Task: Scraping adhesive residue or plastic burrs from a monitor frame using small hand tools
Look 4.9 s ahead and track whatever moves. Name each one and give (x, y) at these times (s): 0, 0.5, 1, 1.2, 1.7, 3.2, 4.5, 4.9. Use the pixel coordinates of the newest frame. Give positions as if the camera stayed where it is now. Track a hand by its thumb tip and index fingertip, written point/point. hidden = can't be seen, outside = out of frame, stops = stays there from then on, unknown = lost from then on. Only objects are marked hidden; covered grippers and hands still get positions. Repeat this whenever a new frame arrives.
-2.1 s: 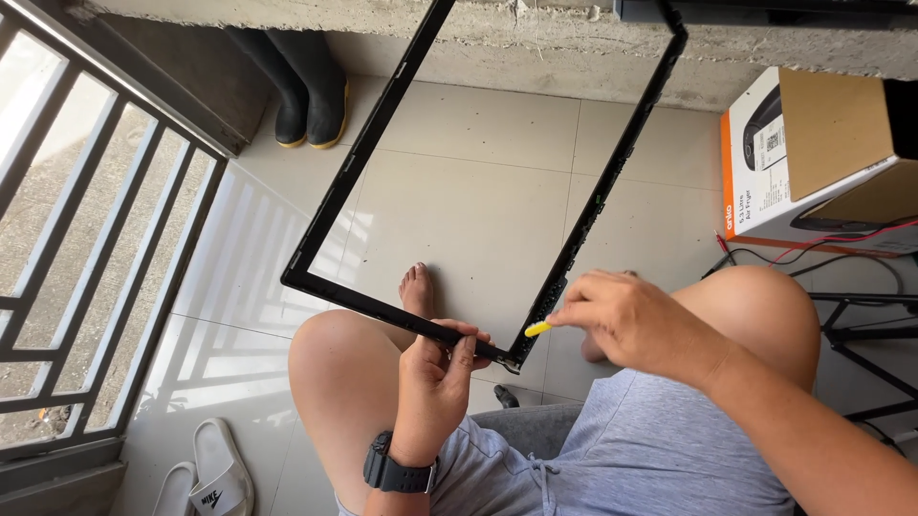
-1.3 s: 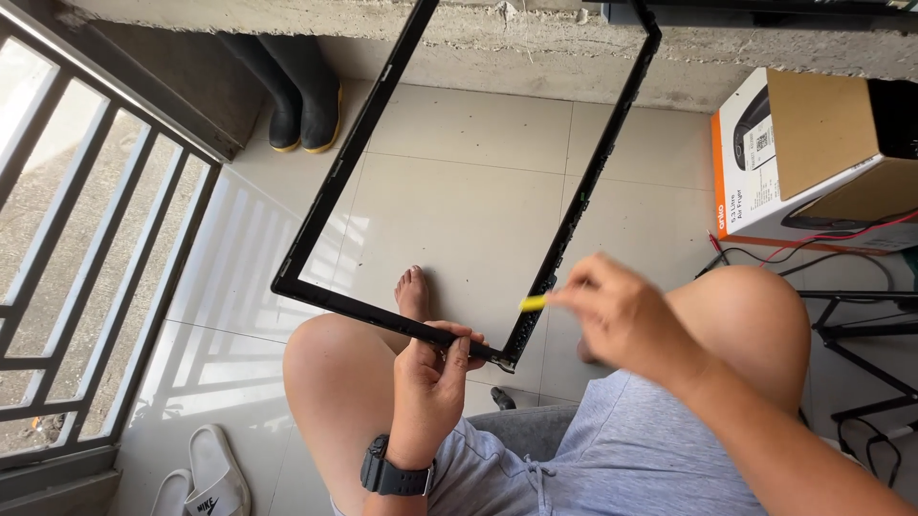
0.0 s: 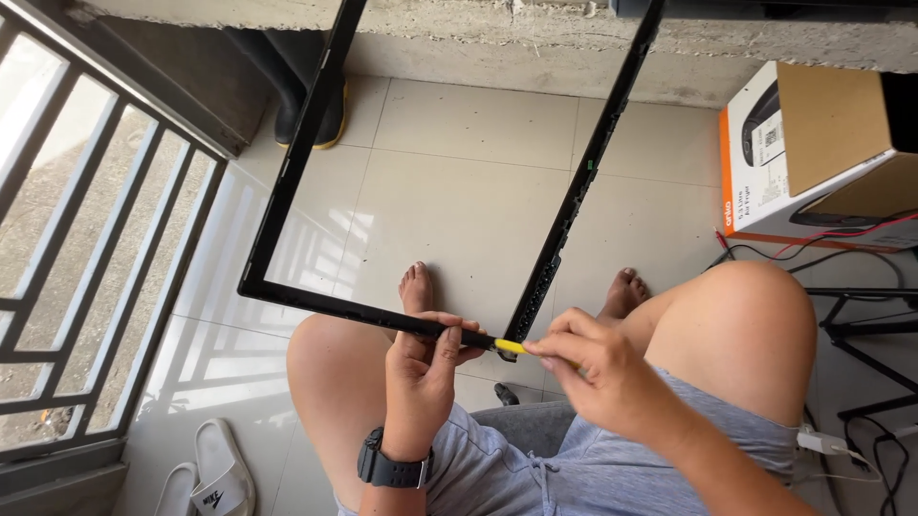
black plastic monitor frame: (445, 151) (435, 154) (427, 155) (432, 153) (436, 156) (440, 151) (457, 150) (422, 151)
yellow toothbrush: (522, 348) (573, 358) (531, 373) (531, 366) (532, 363) (536, 372) (540, 356) (570, 318)
right hand: (547, 363)/(525, 352) (594, 386)/(569, 351) (570, 416)/(540, 380) (575, 404)/(538, 369) (573, 403)/(542, 366) (581, 411)/(549, 378) (567, 368)/(549, 360) (621, 351)/(585, 325)

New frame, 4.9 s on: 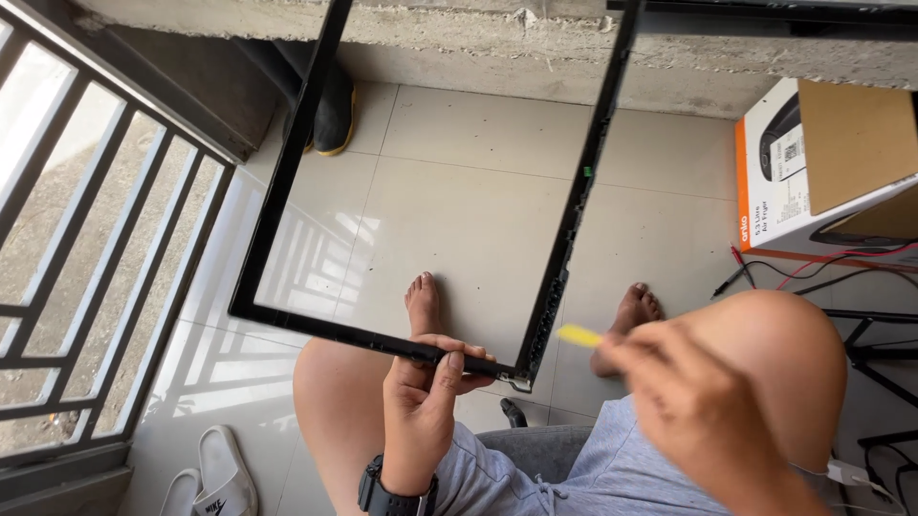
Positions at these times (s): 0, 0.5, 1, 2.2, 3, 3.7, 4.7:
black plastic monitor frame: (438, 165) (451, 161) (460, 145) (494, 181) (516, 153) (579, 150) (565, 151)
yellow toothbrush: (590, 340) (695, 360) (660, 261) (561, 303) (535, 314) (492, 304) (529, 303)
left hand: (456, 358)/(458, 346) (426, 463)/(432, 447) (411, 408)/(417, 394) (338, 381)/(329, 316) (393, 319)/(403, 303) (410, 318)/(416, 297) (406, 317)/(412, 297)
right hand: (644, 376)/(606, 349) (709, 394)/(697, 356) (651, 282)/(628, 241) (519, 320)/(535, 284) (557, 326)/(542, 311) (527, 308)/(508, 300) (563, 313)/(545, 302)

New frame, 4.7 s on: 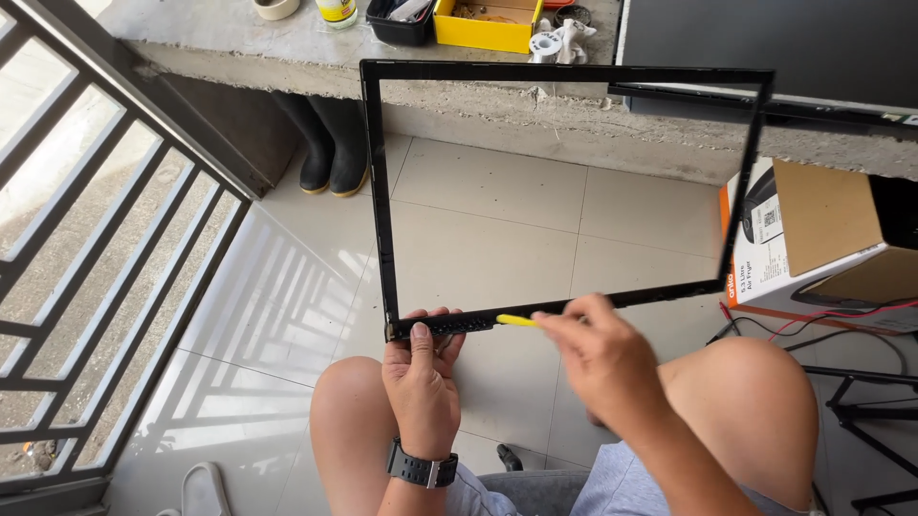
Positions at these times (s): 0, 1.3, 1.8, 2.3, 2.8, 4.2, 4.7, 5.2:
black plastic monitor frame: (562, 193) (559, 192) (585, 198) (580, 194) (568, 178) (549, 175) (609, 195) (606, 189)
yellow toothbrush: (526, 321) (567, 312) (556, 323) (547, 325) (525, 322) (657, 304) (610, 336) (605, 340)
left hand: (417, 328)/(422, 311) (400, 326)/(406, 312) (406, 321)/(413, 307) (405, 322)/(412, 309) (401, 321)/(407, 307) (394, 326)/(398, 309) (410, 323)/(420, 308) (499, 336)/(506, 314)
right hand: (556, 332)/(541, 321) (599, 324)/(580, 311) (585, 328)/(568, 323) (575, 328)/(558, 323) (560, 328)/(537, 318) (692, 320)/(676, 305) (640, 348)/(614, 312) (625, 349)/(612, 320)

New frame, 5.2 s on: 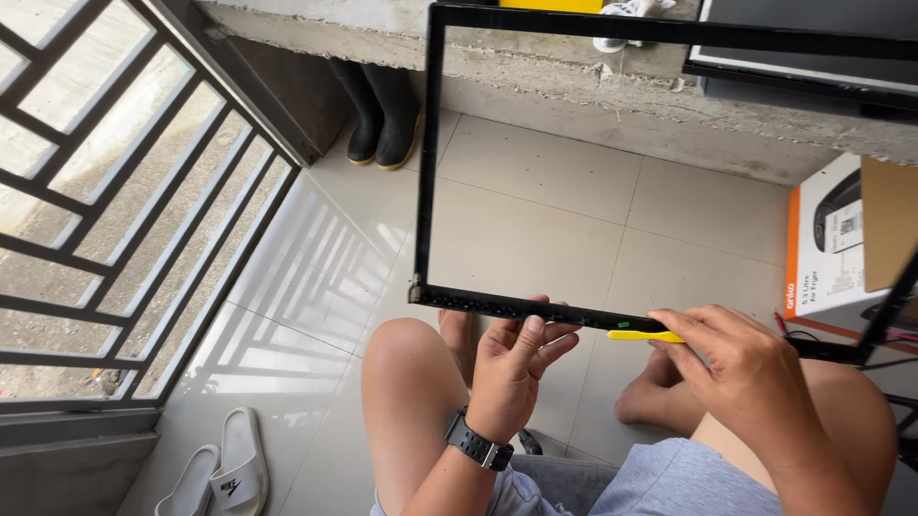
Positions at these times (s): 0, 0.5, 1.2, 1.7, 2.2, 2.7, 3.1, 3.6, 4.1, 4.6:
black plastic monitor frame: (667, 175) (656, 175) (631, 170) (582, 159) (591, 170) (565, 175) (548, 172) (547, 168) (519, 150) (569, 147)
yellow toothbrush: (648, 337) (626, 335) (569, 308) (588, 306) (562, 310) (589, 312) (592, 321) (583, 316) (681, 337) (615, 337)
left hand: (535, 322)/(543, 300) (528, 305)/(533, 295) (518, 297)/(525, 287) (479, 289)/(485, 277) (487, 292)/(492, 282) (471, 291)/(477, 282) (458, 290)/(465, 280) (455, 289)/(460, 279) (439, 286)/(443, 275) (496, 301)/(508, 301)
right hand: (669, 347)/(658, 316) (634, 355)/(632, 308) (605, 322)/(586, 306) (620, 319)/(604, 306) (598, 328)/(575, 308) (622, 330)/(607, 309) (628, 334)/(607, 318) (615, 332)/(602, 319) (684, 359)/(689, 329) (633, 347)/(618, 311)

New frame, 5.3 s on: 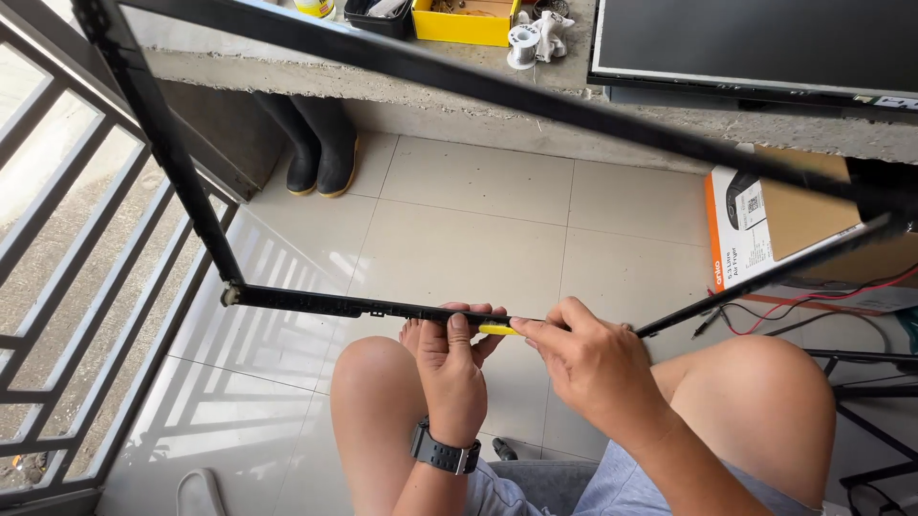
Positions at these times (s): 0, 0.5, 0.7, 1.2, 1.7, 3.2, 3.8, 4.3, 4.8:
black plastic monitor frame: (480, 193) (501, 172) (497, 173) (503, 173) (515, 196) (408, 172) (358, 186) (381, 184) (425, 173)
yellow toothbrush: (508, 331) (511, 326) (514, 332) (517, 333) (515, 319) (538, 335) (624, 323) (646, 315) (600, 306)
left hand: (459, 317)/(468, 309) (466, 319)/(474, 309) (466, 318)/(472, 311) (465, 316)/(475, 309) (465, 316)/(477, 311) (424, 317)/(424, 304) (388, 317)/(390, 304) (391, 318)/(396, 307) (455, 320)/(445, 290)
right hand: (538, 339)/(520, 323) (547, 333)/(523, 317) (553, 340)/(527, 324) (560, 340)/(525, 323) (554, 324)/(525, 312) (562, 352)/(550, 331) (645, 345)/(635, 323) (632, 334)/(635, 305) (583, 336)/(580, 317)

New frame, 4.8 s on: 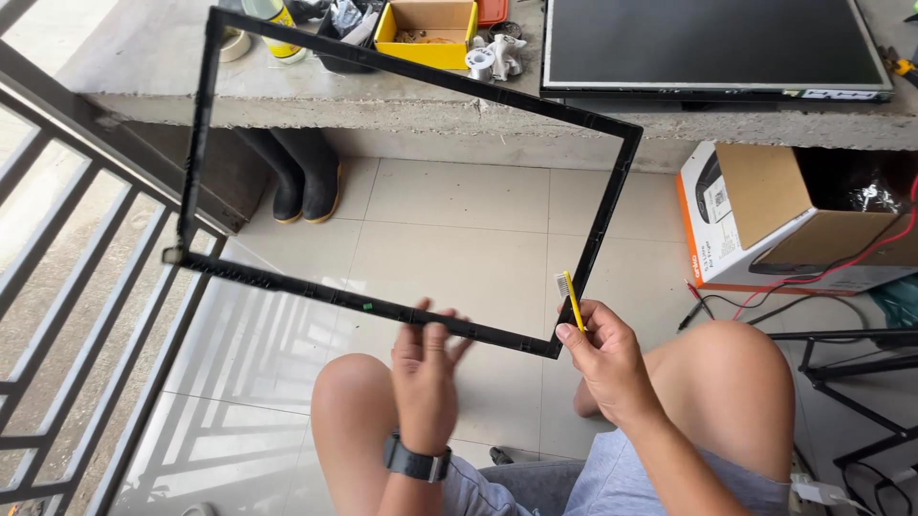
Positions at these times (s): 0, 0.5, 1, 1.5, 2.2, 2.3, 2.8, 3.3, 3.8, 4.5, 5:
black plastic monitor frame: (399, 189) (396, 203) (360, 182) (346, 183) (340, 183) (340, 185) (352, 173) (343, 177) (339, 165) (354, 170) (396, 184)
yellow toothbrush: (574, 302) (577, 293) (514, 346) (502, 335) (509, 339) (517, 344) (506, 345) (531, 350) (549, 333) (538, 342) (550, 334)
left hand: (436, 327)/(426, 299) (466, 330)/(471, 318) (453, 328)/(454, 319) (446, 324)/(446, 315) (427, 325)/(431, 315) (423, 327)/(426, 316) (432, 327)/(435, 318) (429, 324)/(432, 315) (438, 326)/(437, 316) (438, 327)/(440, 319) (442, 329)/(446, 324)
right hand: (561, 332)/(556, 315) (562, 320)/(560, 302) (543, 365)/(526, 351) (532, 353)/(514, 335) (540, 352)/(521, 339) (550, 355)/(529, 347) (538, 355)/(517, 345) (568, 361)/(545, 352) (583, 346)/(564, 336) (570, 357)/(551, 341) (589, 345)/(562, 331)

